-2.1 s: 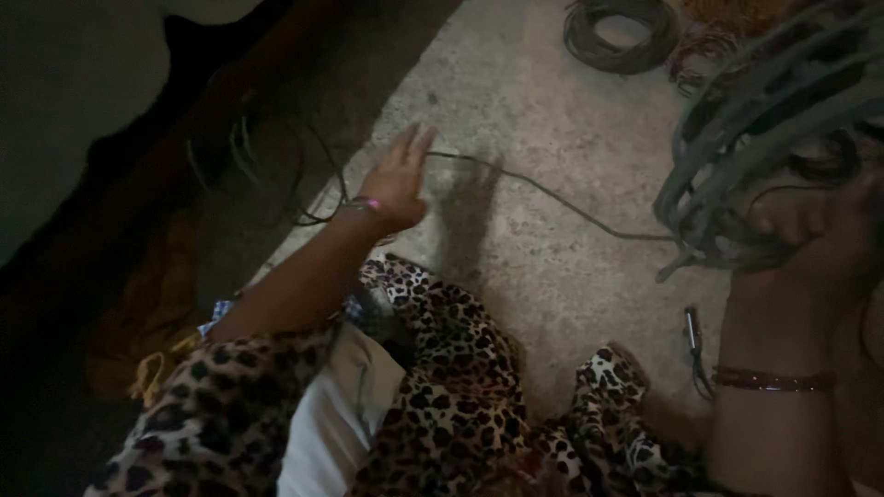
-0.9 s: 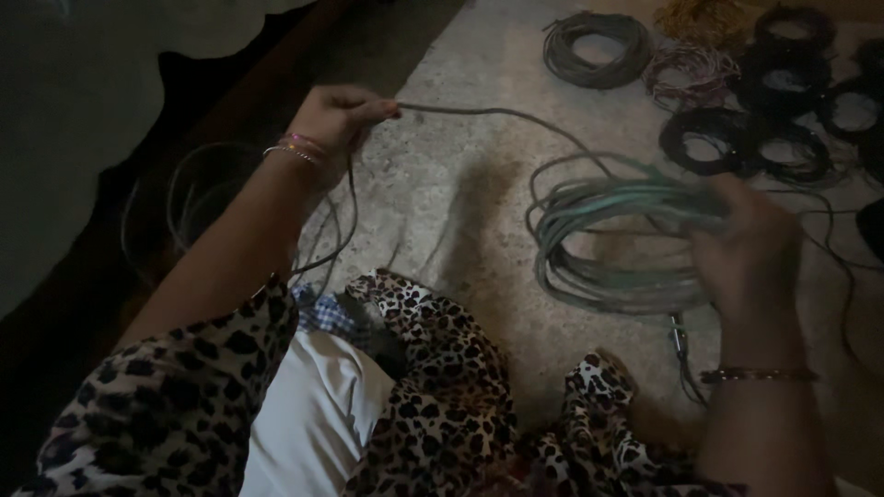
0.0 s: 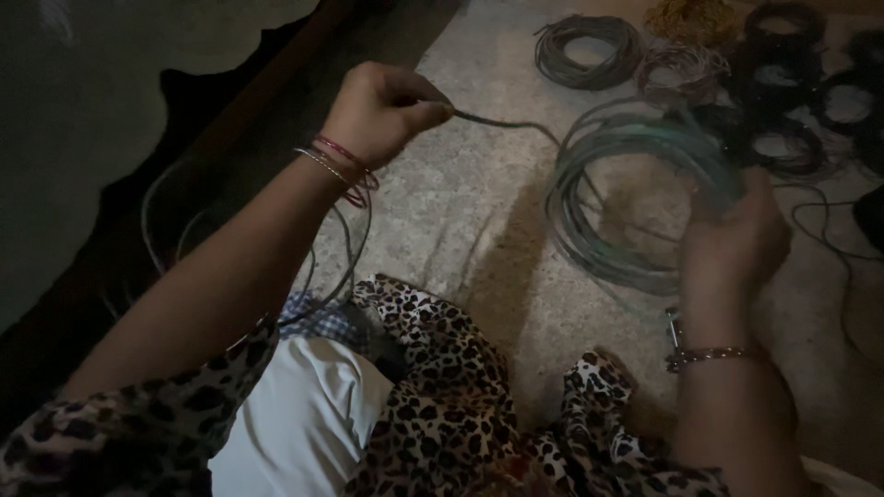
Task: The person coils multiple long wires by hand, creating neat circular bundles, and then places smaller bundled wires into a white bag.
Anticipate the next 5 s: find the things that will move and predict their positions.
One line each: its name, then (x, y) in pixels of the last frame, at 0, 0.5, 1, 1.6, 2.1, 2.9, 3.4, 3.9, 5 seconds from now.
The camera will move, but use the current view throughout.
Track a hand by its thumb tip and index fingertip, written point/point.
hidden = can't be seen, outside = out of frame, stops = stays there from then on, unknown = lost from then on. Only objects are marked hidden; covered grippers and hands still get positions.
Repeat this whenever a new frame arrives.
long grey-green wire coil: (642, 200) (614, 183) (575, 167) (584, 169) (604, 201) (722, 181) (685, 179) (640, 198) (736, 162)
left hand: (447, 111)/(446, 104) (577, 156)/(571, 141) (628, 212)/(636, 185) (605, 193)/(620, 177) (604, 212)/(588, 134) (459, 376)/(436, 340) (316, 173)/(309, 176) (312, 149)/(274, 144) (489, 269)/(504, 261)
right hand: (689, 190)/(721, 188) (647, 175)/(673, 171) (629, 200)/(614, 197) (618, 209)/(602, 176) (623, 208)/(614, 196) (770, 196)/(755, 231) (761, 181)/(772, 228) (687, 201)/(698, 214) (836, 192)/(801, 236)

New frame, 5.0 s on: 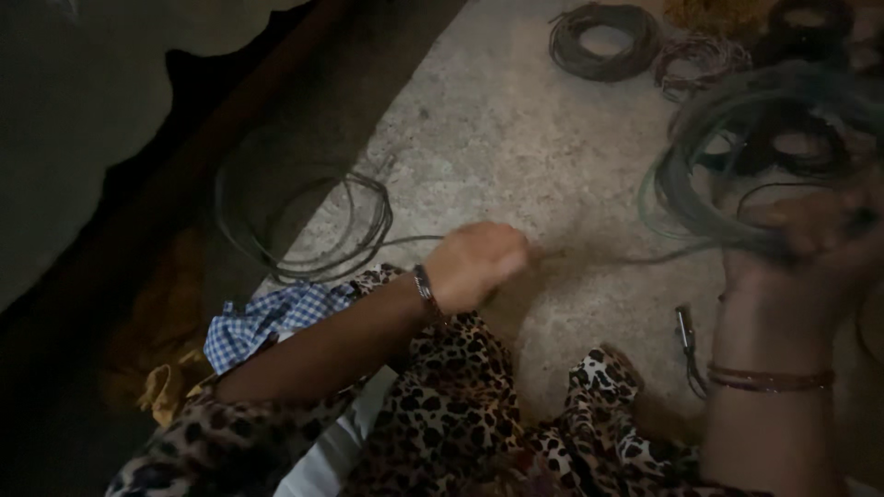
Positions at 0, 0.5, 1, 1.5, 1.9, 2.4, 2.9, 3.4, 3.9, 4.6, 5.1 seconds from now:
long grey-green wire coil: (773, 159) (723, 155) (604, 211) (615, 227) (603, 209) (598, 184) (606, 168) (599, 183) (646, 207) (746, 155) (715, 179)
left hand: (508, 260)/(524, 253) (521, 223)/(540, 217) (421, 174)/(397, 154) (446, 139)/(424, 141) (523, 122)/(520, 136) (602, 221)/(597, 211) (619, 209)/(620, 193) (638, 241)/(657, 207) (522, 243)/(521, 223) (426, 253)/(401, 241) (385, 200)/(344, 180)
right hand: (878, 193)/(838, 237) (809, 183)/(791, 217) (677, 228)/(692, 261) (657, 245)/(696, 263) (621, 222)/(634, 236) (602, 203)/(613, 187) (626, 202)/(595, 194) (652, 203)/(612, 189) (696, 176)/(675, 192) outside/(833, 220) (835, 196)/(773, 233)

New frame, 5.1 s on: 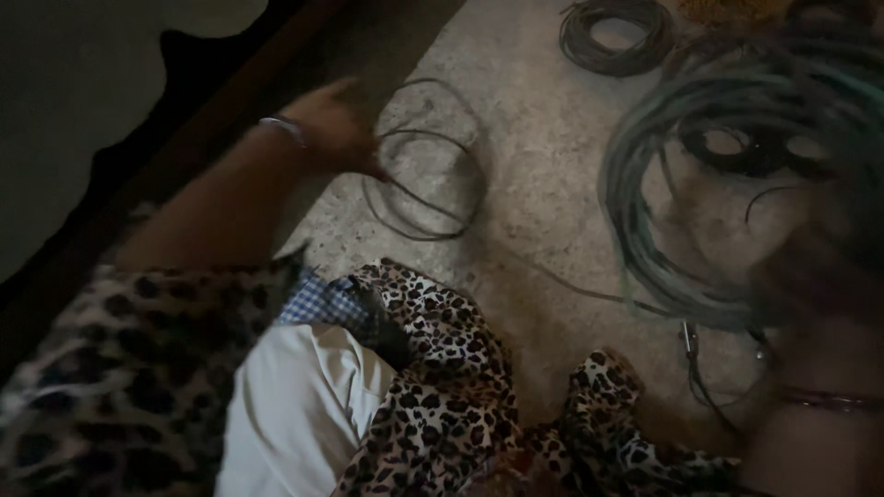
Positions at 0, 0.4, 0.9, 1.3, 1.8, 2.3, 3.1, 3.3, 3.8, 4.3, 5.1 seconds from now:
long grey-green wire coil: (739, 179) (635, 225) (600, 231) (593, 212) (599, 170) (623, 179) (659, 212) (708, 213) (773, 201) (809, 225) (733, 203)
left hand: (393, 190)/(352, 168) (423, 138)/(377, 136) (527, 108)/(505, 122) (601, 176)/(618, 163) (618, 224)/(624, 187) (596, 249)/(597, 216) (482, 173)/(473, 172) (437, 194)/(425, 193) (354, 176)/(349, 175) (189, 141)/(189, 144) (281, 202)/(264, 167)
right hand: (865, 202)/(797, 238) (702, 217)/(685, 265) (604, 219)/(621, 255) (620, 180)/(596, 223) (661, 168)/(614, 164) (664, 180)/(628, 198) (695, 183)/(682, 195) (765, 202)/(747, 202) (865, 207)/(844, 241) (883, 219)/(872, 221) (816, 194)/(792, 217)

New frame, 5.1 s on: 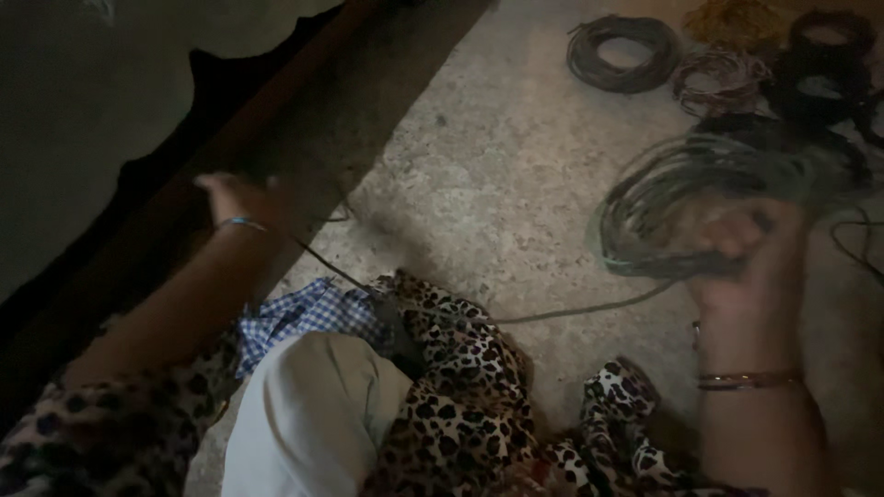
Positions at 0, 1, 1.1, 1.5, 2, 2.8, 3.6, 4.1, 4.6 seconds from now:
long grey-green wire coil: (711, 207) (726, 170) (711, 175) (599, 258) (583, 276) (615, 180) (644, 214) (602, 223) (610, 224)
left hand: (280, 216)/(263, 183) (464, 283)/(422, 289) (446, 260)/(407, 268) (364, 230)/(329, 196) (441, 146)/(413, 159) (611, 216)/(643, 184) (589, 284)/(606, 218) (440, 213)/(450, 209) (444, 242)/(473, 219)
right hand: (788, 197)/(766, 219) (818, 191)/(797, 210) (795, 183)/(770, 213) (661, 287)/(643, 289) (577, 303)/(591, 314) (632, 204)/(599, 190) (659, 190)/(622, 194) (612, 186)/(599, 190) (631, 185)/(622, 192)

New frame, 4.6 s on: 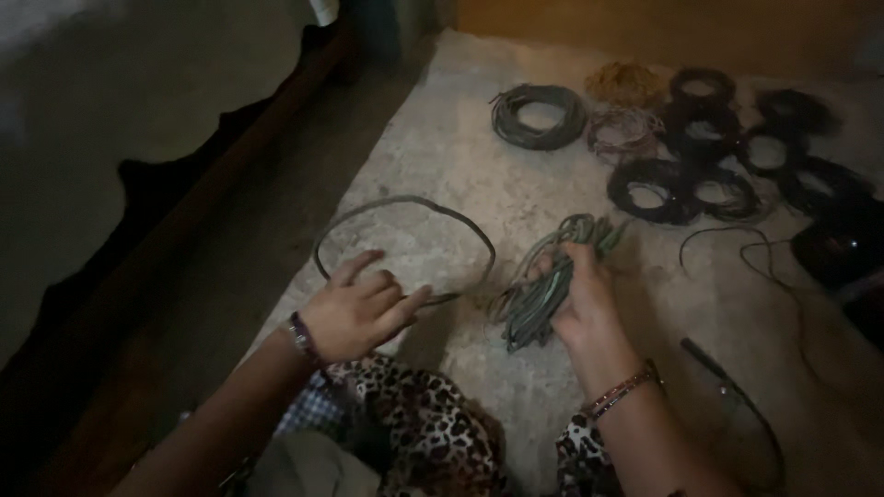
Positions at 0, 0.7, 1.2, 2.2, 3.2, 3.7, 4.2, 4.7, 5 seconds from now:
long grey-green wire coil: (555, 280) (525, 279) (551, 283) (531, 292) (567, 272) (613, 221) (514, 296) (502, 333) (507, 347)
left hand: (399, 315)/(426, 290) (370, 279)/(368, 267) (319, 253)/(330, 248) (372, 238)/(383, 241) (271, 259)/(280, 273) (362, 268)/(362, 298) (384, 184)/(391, 201) (472, 230)/(483, 227) (499, 283)/(539, 270)
right hand: (569, 243)/(562, 250) (515, 260)/(518, 275) (550, 275)/(548, 290) (546, 301)/(540, 311) (587, 274)/(586, 288) (725, 245)/(681, 239) (588, 277)/(544, 302) (530, 296)/(526, 335) (520, 309)/(516, 330)

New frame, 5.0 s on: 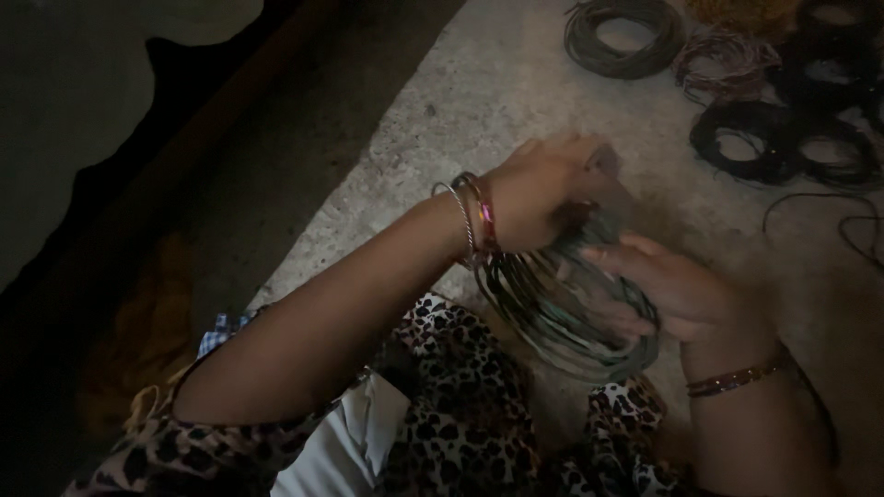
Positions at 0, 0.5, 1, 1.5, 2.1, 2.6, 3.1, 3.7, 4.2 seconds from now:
long grey-green wire coil: (569, 290) (589, 312) (568, 292) (548, 259) (575, 276) (622, 269) (691, 254) (676, 244) (576, 232)
left hand: (569, 219)/(619, 208) (556, 300)/(598, 249) (560, 268)/(550, 235) (518, 251)/(495, 222) (541, 266)/(532, 234) (590, 250)/(587, 209) (658, 219)/(664, 190) (661, 193)/(655, 171) (548, 199)/(542, 189)
right hand: (590, 250)/(581, 273) (581, 280)/(579, 291) (572, 252)/(588, 238) (606, 225)/(657, 164) (606, 255)/(624, 224) (651, 235)/(693, 229) (718, 234)/(766, 180) (750, 234)/(754, 206) (667, 222)/(687, 189)

